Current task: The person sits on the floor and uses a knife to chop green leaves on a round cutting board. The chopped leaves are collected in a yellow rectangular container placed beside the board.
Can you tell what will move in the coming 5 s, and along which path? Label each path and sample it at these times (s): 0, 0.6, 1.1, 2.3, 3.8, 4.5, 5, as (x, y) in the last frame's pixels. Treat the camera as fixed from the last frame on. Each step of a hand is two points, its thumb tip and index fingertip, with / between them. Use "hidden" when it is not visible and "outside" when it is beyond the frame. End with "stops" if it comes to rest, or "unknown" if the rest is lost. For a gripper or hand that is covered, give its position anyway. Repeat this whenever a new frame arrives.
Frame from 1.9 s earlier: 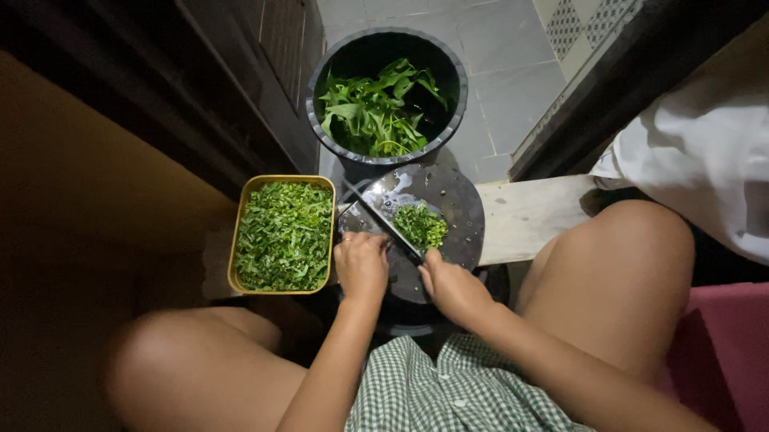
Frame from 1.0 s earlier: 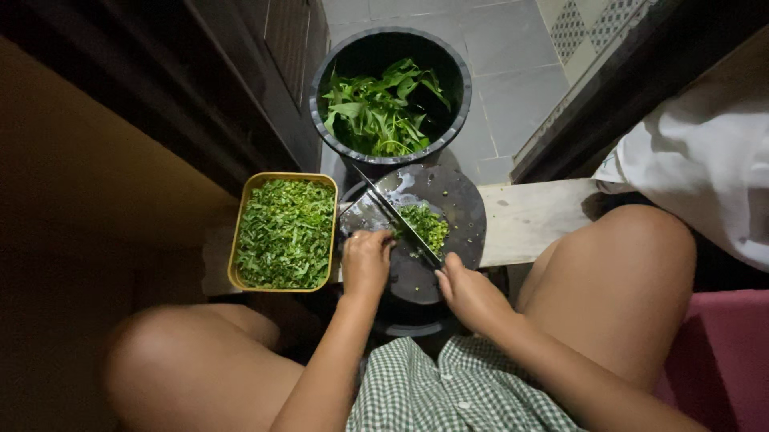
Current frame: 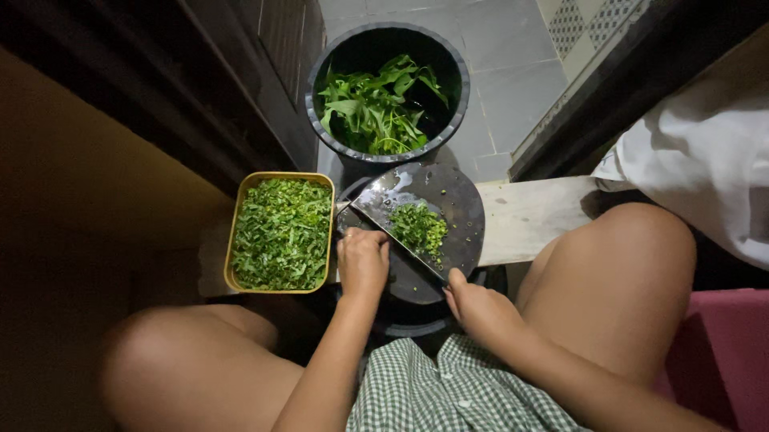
kitchen knife: (402, 247) (406, 246) (402, 228) (402, 243) (403, 227) (403, 231) (396, 235)
right hand: (448, 292)/(461, 287) (447, 294)/(461, 288) (436, 278)/(451, 274) (441, 289)/(454, 286) (435, 279)/(448, 275) (440, 284)/(453, 280) (431, 285)/(445, 281)

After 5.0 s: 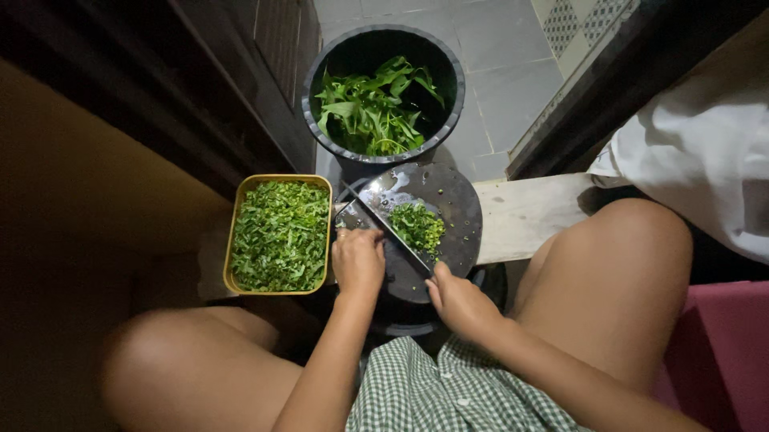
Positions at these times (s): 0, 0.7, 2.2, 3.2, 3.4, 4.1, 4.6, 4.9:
kitchen knife: (393, 235) (393, 227) (395, 239) (395, 229) (393, 237) (441, 219) (409, 230) (413, 221)
left hand: (380, 242)/(379, 236) (382, 241)/(381, 234) (381, 236)/(376, 232) (377, 237)/(365, 225) (379, 237)/(364, 225) (405, 231)/(398, 212) (404, 236)/(402, 228) (397, 240)/(397, 232)
right hand: (429, 284)/(443, 280) (426, 276)/(440, 273) (435, 287)/(448, 282) (425, 279)/(438, 275) (431, 289)/(445, 285) (461, 273)/(470, 273) (442, 286)/(455, 285) (443, 278)/(458, 277)

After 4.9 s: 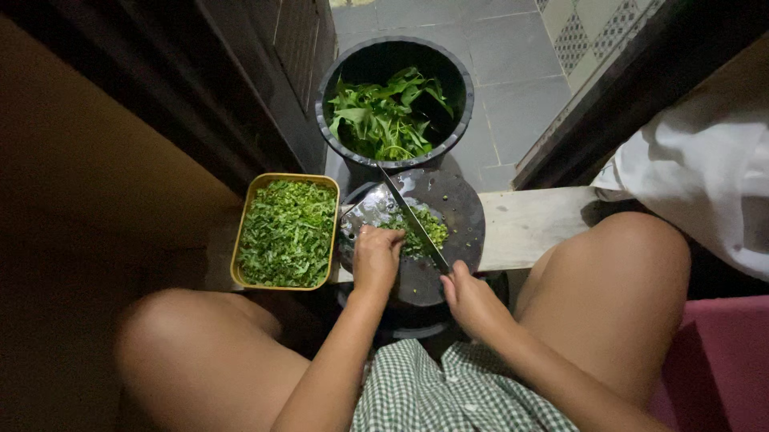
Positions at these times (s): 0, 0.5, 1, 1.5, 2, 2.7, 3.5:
kitchen knife: (417, 224) (408, 226) (409, 239) (408, 248) (408, 231) (434, 223) (448, 220)
left hand: (400, 241)/(400, 234) (396, 244)/(397, 238) (395, 243)/(395, 238) (391, 248)/(391, 242) (392, 242)/(394, 236) (419, 241)/(420, 229) (435, 251)/(433, 236)
right hand: (444, 281)/(458, 281) (435, 278)/(449, 279) (433, 292)/(447, 290) (438, 301)/(452, 299) (433, 280)/(445, 279) (458, 278)/(471, 278) (466, 277)/(478, 278)

